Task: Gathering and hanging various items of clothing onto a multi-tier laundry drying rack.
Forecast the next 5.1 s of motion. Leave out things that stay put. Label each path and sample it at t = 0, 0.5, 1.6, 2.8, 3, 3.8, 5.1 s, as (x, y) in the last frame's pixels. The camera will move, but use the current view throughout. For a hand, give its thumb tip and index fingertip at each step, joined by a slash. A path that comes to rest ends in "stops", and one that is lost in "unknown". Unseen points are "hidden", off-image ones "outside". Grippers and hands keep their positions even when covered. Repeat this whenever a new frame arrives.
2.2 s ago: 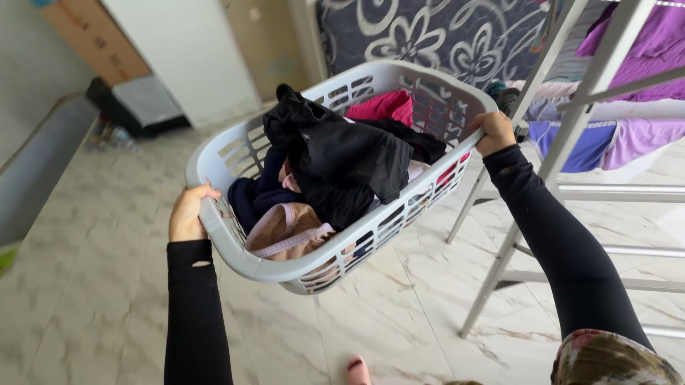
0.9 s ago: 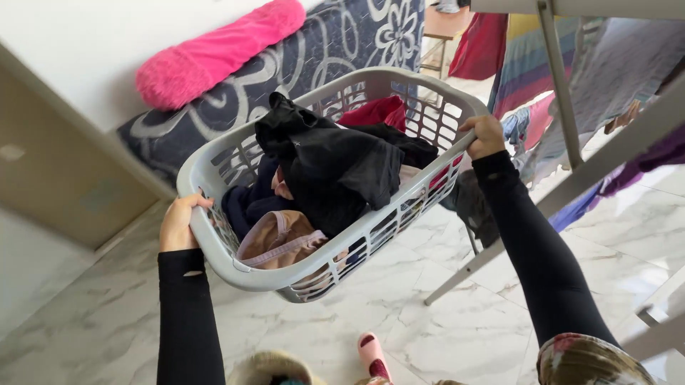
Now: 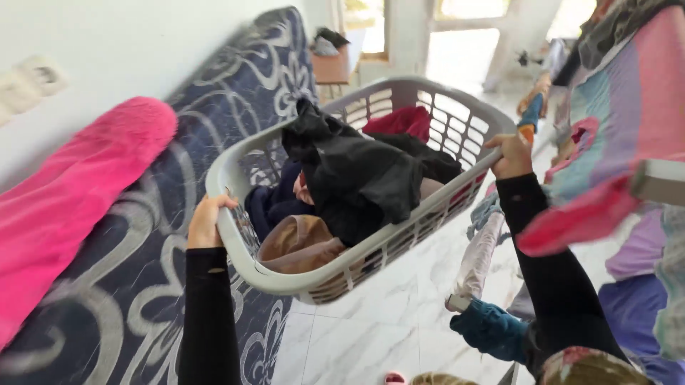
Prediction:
gray plastic laundry basket: (359, 190) (389, 158) (639, 173) outside outside outside outside
pink, purple and blue striped shirt: (621, 128) (621, 128) (621, 128) (621, 128) (621, 128) (621, 128) outside
left hand: (228, 202)/(227, 193) (287, 139)/(287, 128) (563, 57)/(592, 43) outside outside outside outside
right hand: (490, 141)/(501, 136) (530, 143)/(545, 132) outside outside outside outside unknown

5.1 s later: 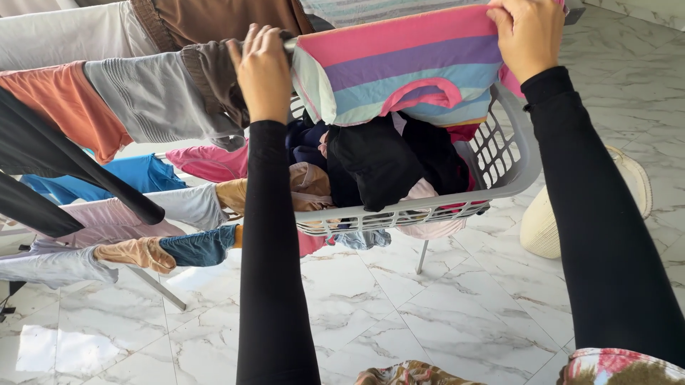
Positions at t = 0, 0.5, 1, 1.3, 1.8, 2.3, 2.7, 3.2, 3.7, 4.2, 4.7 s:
pink, purple and blue striped shirt: (407, 66) (426, 85) (507, 167) (536, 179) (441, 185) (411, 174) (199, 292) stops
dark brown underwear: (219, 77) (219, 77) (219, 77) (219, 77) (219, 77) (219, 77) (219, 77) (219, 77) (59, 159) (172, 161) (357, 142)
left hand: (279, 46)/(278, 32) (291, 43)/(276, 24) (502, 179)/(438, 71) (448, 170)/(455, 116) (405, 157)/(392, 129) (398, 215)/(387, 171) (359, 176)/(352, 141) (169, 143)/(120, 94) (172, 144)/(125, 82) (219, 126)/(208, 101) (248, 147)/(240, 144)

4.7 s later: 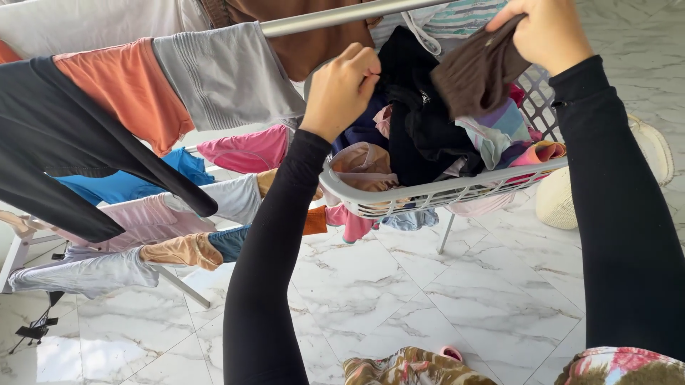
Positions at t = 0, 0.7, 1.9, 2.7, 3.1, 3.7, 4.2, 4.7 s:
dark brown underwear: (479, 70) (479, 110) stops
gray ribbed underwear: (225, 77) (261, 72) (406, 76) (352, 196) stops
coral underwear: (128, 94) (128, 94) (128, 94) (128, 94) (125, 112) (155, 177) (183, 206) (178, 152)
left hand: (375, 75)/(371, 71) (226, 65)/(211, 15) (354, 68)/(343, 48) (151, 83)/(108, 39) (156, 109)/(103, 75) (131, 173)/(114, 156) (102, 193)/(102, 184) (124, 142)/(101, 129)
right hand: (522, 34)/(489, 34) (297, 58)/(275, 16) (425, 11)/(419, 9) (241, 79)/(236, 74) (184, 86)/(163, 74) (157, 160)/(116, 136) (150, 193)/(115, 162) (129, 124)/(146, 121)

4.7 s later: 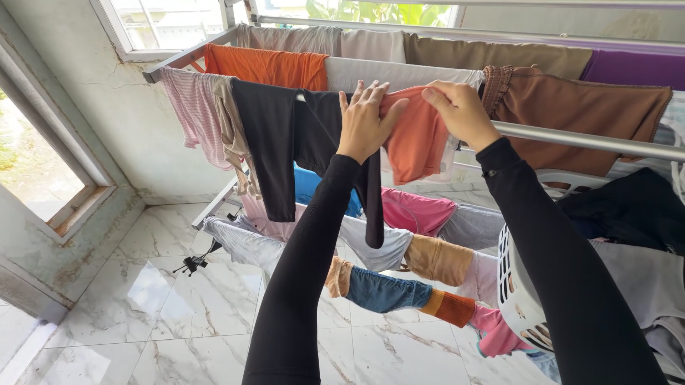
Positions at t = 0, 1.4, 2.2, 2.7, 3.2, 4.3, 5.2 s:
coral underwear: (415, 130) (620, 217) (631, 227) stops
black leggings: (294, 134) (294, 134) (381, 117) (371, 105) (419, 99) (558, 193) (588, 207)
pink striped and beige garment bunch: (209, 118) (209, 118) (209, 118) (209, 118) (209, 118) (209, 118) (308, 92)
left hand: (400, 104)/(385, 85) (540, 150)/(559, 131) (367, 77)/(369, 44) (385, 93)/(356, 27) (429, 101)/(395, 21) (541, 144)/(554, 118) (305, 95)/(281, 67)
right hand: (422, 94)/(424, 96) (669, 178)/(662, 175) (432, 92)/(442, 67) (401, 49)/(407, 46) outside/(493, 3) (559, 164)/(559, 150) (393, 85)/(391, 74)

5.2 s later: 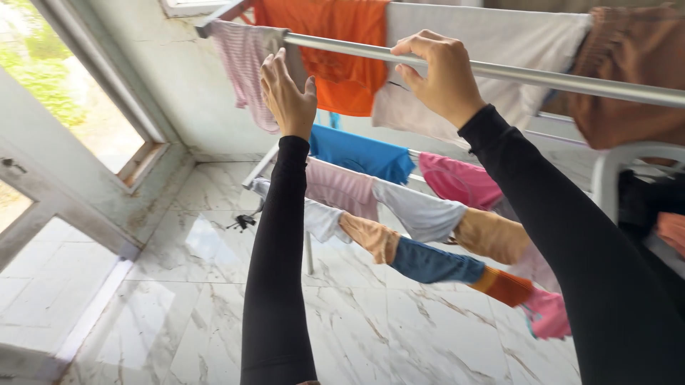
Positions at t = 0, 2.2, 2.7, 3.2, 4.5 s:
pink striped and beige garment bunch: (252, 70) (536, 9) outside outside outside
left hand: (313, 78)/(286, 48) outside outside outside outside
right hand: (400, 67)/(397, 54) outside outside outside outside

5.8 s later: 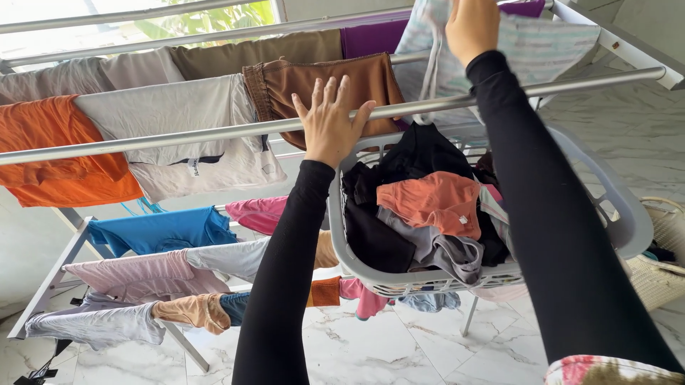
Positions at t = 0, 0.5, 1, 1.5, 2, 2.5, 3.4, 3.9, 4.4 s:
white and teal striped top: (503, 59) (426, 75) (487, 102) (544, 147) (504, 186) (531, 198) (531, 198) (531, 198) hidden
brown shorts: (326, 94) (326, 94) (326, 94) (326, 94) (326, 94) (274, 138) (230, 128) (285, 137) (444, 229)
left hand: (371, 104)/(342, 76) (422, 100)/(336, 36) (506, 85)/(505, 55) (489, 116)/(470, 80) (349, 99)/(324, 72) (230, 129)/(192, 91) (242, 135)/(157, 80) (283, 129)/(272, 108) (377, 224)/(387, 196)

